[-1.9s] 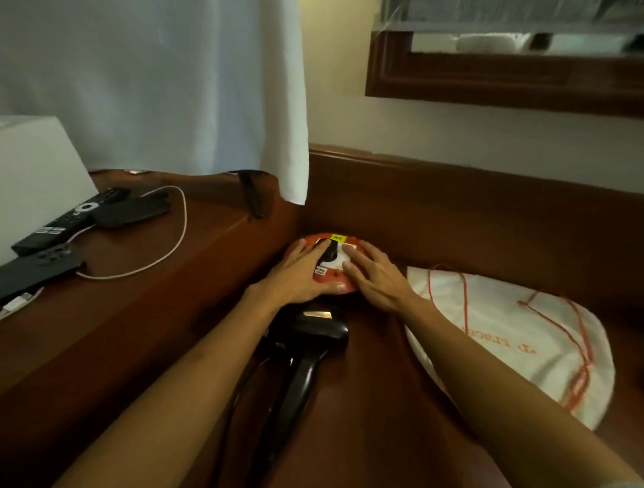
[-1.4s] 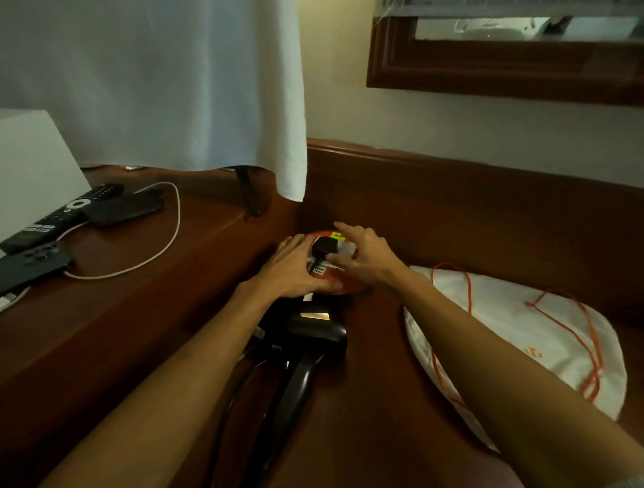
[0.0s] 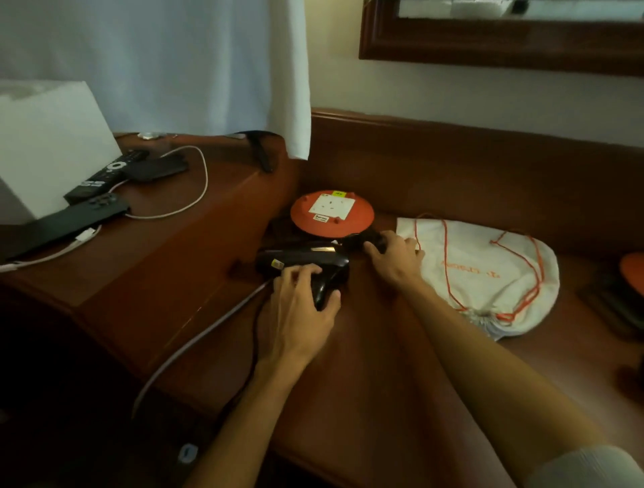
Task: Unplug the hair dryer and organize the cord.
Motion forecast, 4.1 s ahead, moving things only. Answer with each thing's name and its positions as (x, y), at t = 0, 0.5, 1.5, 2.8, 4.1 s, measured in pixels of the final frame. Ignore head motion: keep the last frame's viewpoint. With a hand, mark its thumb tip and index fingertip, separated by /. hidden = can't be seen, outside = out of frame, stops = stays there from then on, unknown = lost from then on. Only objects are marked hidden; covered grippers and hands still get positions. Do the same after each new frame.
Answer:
black hair dryer: (314, 270) (317, 262) (480, 232) (391, 329) (367, 309)
black power cord with plug: (370, 239) (377, 246) (377, 246) (377, 246) (402, 415)
left hand: (339, 293)/(321, 268) (327, 297)/(306, 273) (444, 324)/(476, 343) (434, 352)/(449, 303) (386, 298)/(380, 294)
right hand: (368, 241)/(379, 237) (376, 328)/(377, 313) (450, 253)/(450, 252) (446, 366)/(431, 334) (409, 375)/(409, 403)

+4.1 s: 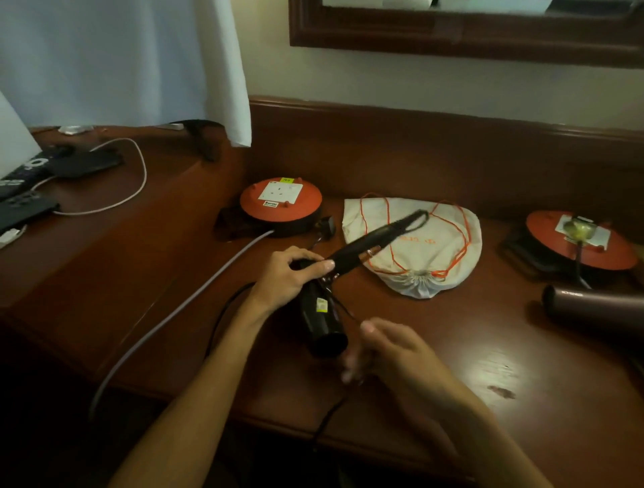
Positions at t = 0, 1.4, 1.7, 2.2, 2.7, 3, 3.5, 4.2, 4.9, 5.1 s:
black hair dryer: (320, 282) (329, 321) (337, 315) (329, 311) (323, 333) (329, 333) (323, 345) (320, 311) (300, 332) (306, 336)
black power cord with plug: (357, 367) (409, 272) (422, 274) (368, 340) (374, 300) (372, 295) (408, 308) (377, 332) (353, 296) (350, 300)
left hand: (334, 266)/(329, 266) (360, 302)/(368, 287) (359, 290)/(362, 277) (344, 288)/(353, 277) (351, 314)/(357, 306) (355, 306)/(362, 286) (360, 313)/(375, 304) (329, 281)/(343, 275) (340, 326)/(334, 297) (348, 336)/(336, 288)
right hand: (358, 330)/(360, 353) (403, 277)/(403, 284) (420, 272)/(414, 278) (365, 341)/(356, 342) (359, 296)/(390, 297) (377, 296)/(369, 308) (407, 309)/(426, 314) (382, 339)/(370, 348) (342, 303)/(360, 307) (339, 298)/(362, 296)

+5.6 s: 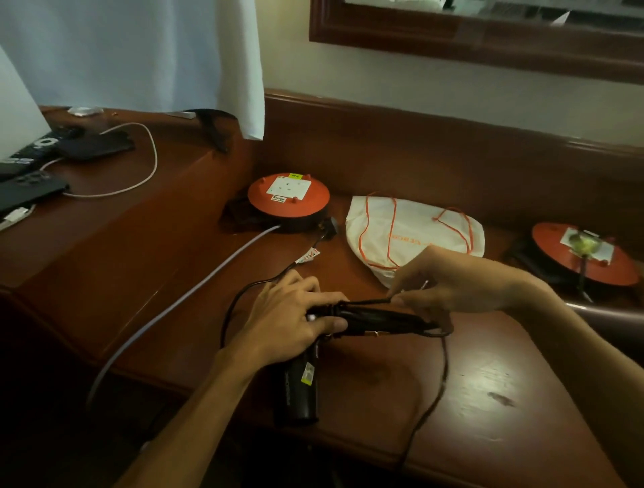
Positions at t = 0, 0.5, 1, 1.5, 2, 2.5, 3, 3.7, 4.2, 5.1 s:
black hair dryer: (310, 330) (311, 320) (306, 334) (306, 341) (306, 337) (310, 328) (305, 331) (310, 353) (306, 350) (316, 335)
black power cord with plug: (390, 300) (353, 343) (365, 309) (357, 297) (363, 296) (398, 318) (362, 347) (368, 321) (385, 311) (356, 356)
left hand: (348, 317)/(347, 293) (350, 298)/(347, 286) (352, 333)/(348, 296) (353, 344)/(351, 274) (356, 335)/(349, 291) (353, 328)/(347, 291) (356, 328)/(351, 299) (366, 354)/(371, 285) (359, 344)/(361, 310) (366, 334)/(364, 307)
right hand: (393, 297)/(388, 303) (353, 350)/(334, 338) (355, 325)/(370, 326) (364, 295)/(369, 304) (364, 291)/(378, 296) (414, 326)/(387, 315) (374, 354)/(359, 345) (373, 314)/(378, 326) (389, 308)/(400, 315) (383, 389)/(350, 355)

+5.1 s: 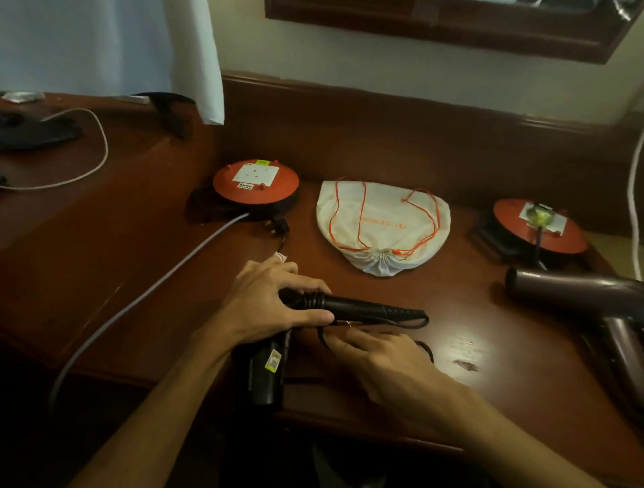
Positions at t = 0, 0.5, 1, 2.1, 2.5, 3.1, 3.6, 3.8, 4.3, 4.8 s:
black hair dryer: (284, 318) (273, 323) (284, 328) (274, 292) (281, 306) (277, 314) (287, 331) (282, 330) (271, 317) (266, 318)
black power cord with plug: (326, 336) (341, 301) (335, 293) (384, 235) (348, 308) (337, 328) (329, 290) (334, 297) (321, 320) (327, 313)
left hand: (333, 313)/(332, 288) (321, 323)/(320, 275) (340, 334)/(335, 279) (328, 287)/(328, 238) (330, 304)/(324, 265) (321, 305)/(322, 274) (338, 324)/(331, 273) (334, 316)/(334, 283) (317, 302)/(319, 273) (311, 310)/(312, 281)
right hand: (354, 365)/(320, 335) (335, 308)/(353, 313) (345, 288)/(339, 299) (391, 235)/(420, 243) (358, 315)/(342, 314) (341, 333)/(345, 341) (326, 286)/(338, 297) (336, 293)/(334, 306) (345, 337)/(309, 313) (323, 320)/(325, 318)

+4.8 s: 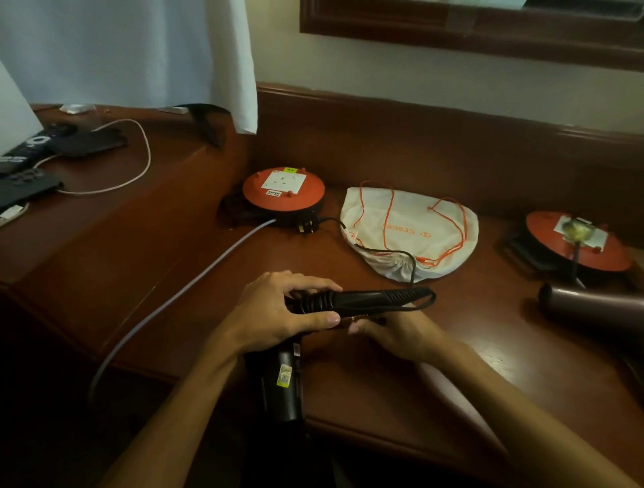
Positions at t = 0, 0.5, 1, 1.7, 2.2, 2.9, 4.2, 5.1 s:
black hair dryer: (294, 324) (294, 333) (295, 322) (264, 306) (251, 324) (260, 328) (284, 328) (281, 326)
black power cord with plug: (352, 322) (348, 295) (360, 285) (347, 307) (329, 294) (323, 295) (340, 276) (343, 307)
left hand: (339, 318)/(340, 289) (352, 323)/(348, 269) (340, 295)/(343, 273) (315, 280)/(310, 262) (308, 313)/(307, 285) (319, 289)/(317, 284) (344, 300)/(332, 266) (332, 282)/(328, 260)
right hand: (348, 328)/(350, 327) (343, 280)/(357, 299) (364, 282)/(359, 287) (360, 320)/(359, 318) (330, 303)/(340, 306) (324, 289)/(325, 301) (342, 278)/(351, 280) (359, 312)/(338, 281)

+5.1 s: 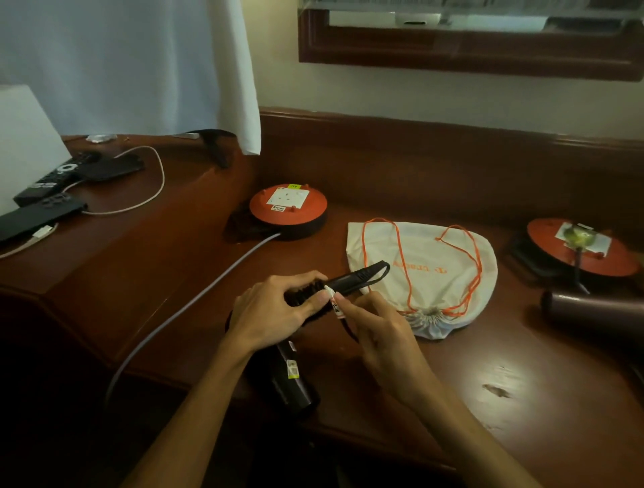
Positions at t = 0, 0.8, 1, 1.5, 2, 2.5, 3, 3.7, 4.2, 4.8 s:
black hair dryer: (282, 332) (303, 364) (322, 368) (318, 346) (336, 351) (335, 358) (335, 343) (330, 340) (321, 342) (292, 295)
black power cord with plug: (340, 314) (337, 313) (355, 324) (395, 320) (392, 285) (388, 283) (394, 261) (383, 263) (378, 278) (339, 302)
left hand: (328, 290)/(326, 270) (345, 308)/(338, 305) (345, 313)/(342, 314) (345, 278)/(339, 283) (382, 286)/(371, 280) (382, 289)/(358, 280) (387, 274)/(354, 253) (380, 281)/(355, 275) (380, 308)/(357, 287) (310, 300)/(292, 263)
right hand: (356, 319)/(335, 289) (358, 330)/(335, 297) (370, 335)/(355, 285) (414, 344)/(388, 302) (415, 260)/(384, 271) (397, 247)/(381, 272) (413, 245)/(395, 252) (401, 260)/(374, 255) (396, 272)/(376, 273) (356, 313)/(365, 301)

